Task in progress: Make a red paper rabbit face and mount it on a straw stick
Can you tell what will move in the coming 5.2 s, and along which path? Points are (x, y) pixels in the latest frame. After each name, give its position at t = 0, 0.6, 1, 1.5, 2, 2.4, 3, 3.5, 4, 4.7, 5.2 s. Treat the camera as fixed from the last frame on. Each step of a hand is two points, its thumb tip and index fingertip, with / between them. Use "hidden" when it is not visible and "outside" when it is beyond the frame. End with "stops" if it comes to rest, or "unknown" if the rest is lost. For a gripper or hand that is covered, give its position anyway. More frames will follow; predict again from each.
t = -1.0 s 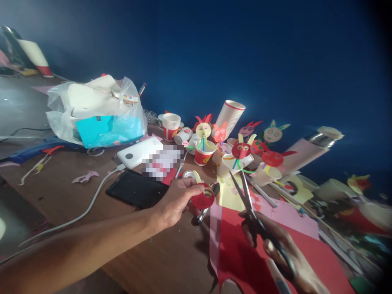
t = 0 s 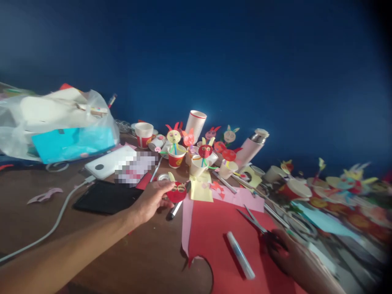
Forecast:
black-handled scissors: (243, 215) (282, 239) stops
red paper rabbit face: (177, 192) (197, 202) (212, 210) (205, 213) (209, 214) (204, 229) (208, 222) stops
yellow paper sheet with holes: (202, 189) (202, 189) (202, 189) (202, 189) (202, 189) (202, 189) (202, 189) (201, 189) (207, 190) (207, 183) (200, 175)
left hand: (177, 183)/(177, 187) (200, 192)/(199, 199) (218, 202)/(214, 216) (212, 204)/(206, 210) (208, 201)/(210, 205) (196, 187)/(198, 191) (195, 189)/(196, 194) (192, 185)/(194, 190) (197, 185)/(199, 188) stops

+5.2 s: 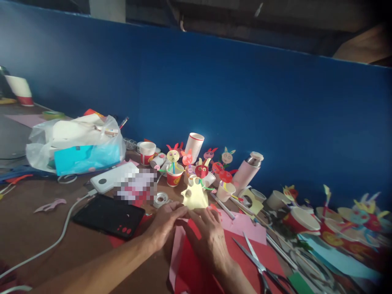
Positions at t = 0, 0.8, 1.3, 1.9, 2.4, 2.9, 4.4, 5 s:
black-handled scissors: (262, 270) (262, 270) (228, 255) (200, 241) (196, 240) (193, 236) stops
yellow paper sheet with holes: (195, 195) (196, 201) (191, 194) (183, 190) (180, 186) (191, 199) stops
left hand: (189, 207)/(190, 211) (187, 209)/(185, 210) (184, 200)/(178, 203) (181, 197)/(177, 200) (176, 192)/(172, 196) (186, 204)/(182, 208) (187, 209)/(185, 212) (187, 209)/(186, 212)
right hand: (187, 224)/(184, 212) (274, 289)/(273, 271) unknown

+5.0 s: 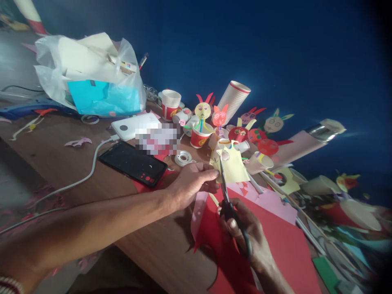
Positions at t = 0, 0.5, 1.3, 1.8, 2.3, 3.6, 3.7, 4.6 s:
black-handled scissors: (227, 205) (227, 204) (228, 204) (227, 204) (229, 205) (230, 208) (230, 208) (231, 212)
yellow paper sheet with holes: (230, 166) (227, 167) (225, 167) (229, 170) (230, 173) (231, 176) (232, 177) (237, 182)
right hand: (226, 219)/(223, 210) (226, 218)/(222, 209) (227, 218)/(224, 212) (227, 219)/(222, 211) (227, 221)/(224, 212) (231, 221)/(225, 214) (230, 224)/(225, 215) (230, 229)/(226, 218)

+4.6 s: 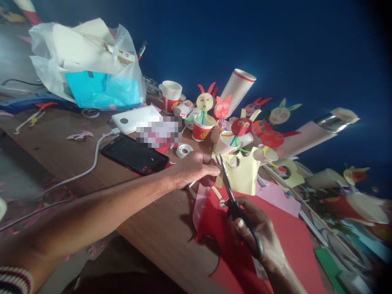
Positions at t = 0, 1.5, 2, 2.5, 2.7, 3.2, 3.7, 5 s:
black-handled scissors: (233, 203) (235, 205) (235, 204) (234, 204) (234, 205) (234, 206) (234, 207) (258, 191)
yellow paper sheet with holes: (240, 174) (243, 176) (243, 175) (242, 178) (242, 178) (241, 180) (240, 180) (225, 195)
left hand: (220, 172)/(218, 175) (223, 176)/(222, 176) (224, 175)/(222, 176) (220, 174)/(219, 176) (220, 174)/(218, 176) (218, 176)/(216, 177) (216, 176)/(218, 177) (225, 182)/(222, 181)
right hand: (232, 220)/(228, 209) (234, 220)/(230, 209) (235, 218)/(229, 209) (233, 221)/(227, 208) (232, 222)/(228, 209) (233, 224)/(229, 212) (232, 227)/(230, 213) (251, 207)/(249, 193)

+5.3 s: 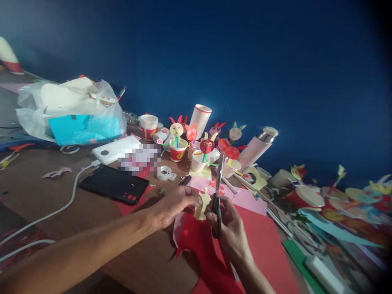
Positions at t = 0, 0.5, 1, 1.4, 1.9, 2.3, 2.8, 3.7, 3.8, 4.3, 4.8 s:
black-handled scissors: (217, 197) (250, 212) (263, 214) (248, 205) (205, 212) (200, 214) (195, 211) (195, 211) (195, 211) (221, 200) (245, 206)
small yellow paper ear strip: (200, 208) (214, 211) (220, 212) (216, 202) (201, 187) (202, 191) (202, 191) (203, 193) (203, 193) (207, 199) (214, 203)
left hand: (204, 202)/(199, 201) (220, 205)/(217, 208) (222, 207)/(226, 208) (217, 198)/(213, 201) (201, 185)/(202, 188) (199, 186)/(201, 190) (201, 186)/(202, 189) (201, 187)/(201, 192) (202, 187)/(200, 192) (206, 190)/(205, 199) (210, 193)/(212, 200)
right hand: (207, 212)/(212, 200) (216, 216)/(222, 203) (221, 216)/(218, 211) (228, 213)/(219, 207) (212, 232)/(208, 214) (213, 234)/(208, 216) (209, 231)/(208, 214) (207, 231)/(208, 215) (205, 231)/(208, 216) (224, 217)/(221, 203) (221, 213)/(225, 211)

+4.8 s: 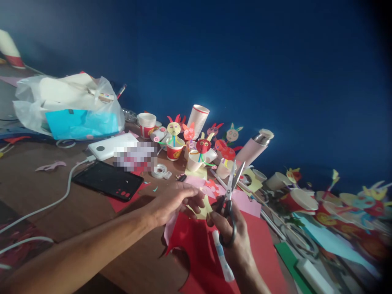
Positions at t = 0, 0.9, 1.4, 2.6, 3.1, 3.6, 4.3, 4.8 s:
black-handled scissors: (228, 201) hidden (263, 236) (257, 248) (251, 239) stops
yellow paper sheet with holes: (203, 208) (203, 208) (203, 208) (203, 208) (203, 208) (197, 204) (221, 201) (225, 196)
small yellow paper ear strip: (205, 202) (205, 211) (205, 193) (178, 155) (185, 162) (179, 165) (184, 173) (194, 193)
left hand: (201, 192)/(204, 199) (211, 220)/(216, 213) (205, 193)/(204, 193) (179, 155)/(177, 157) (187, 163)/(184, 165) (181, 166)/(179, 167) (186, 174)/(184, 176) (194, 193)/(194, 194)
right hand: (212, 212)/(216, 210) (215, 214)/(217, 213) (232, 220)/(234, 210) (261, 254)/(256, 243) (236, 232)/(234, 239) (210, 211)/(212, 218) (234, 206)/(237, 209) (203, 195)/(202, 204)

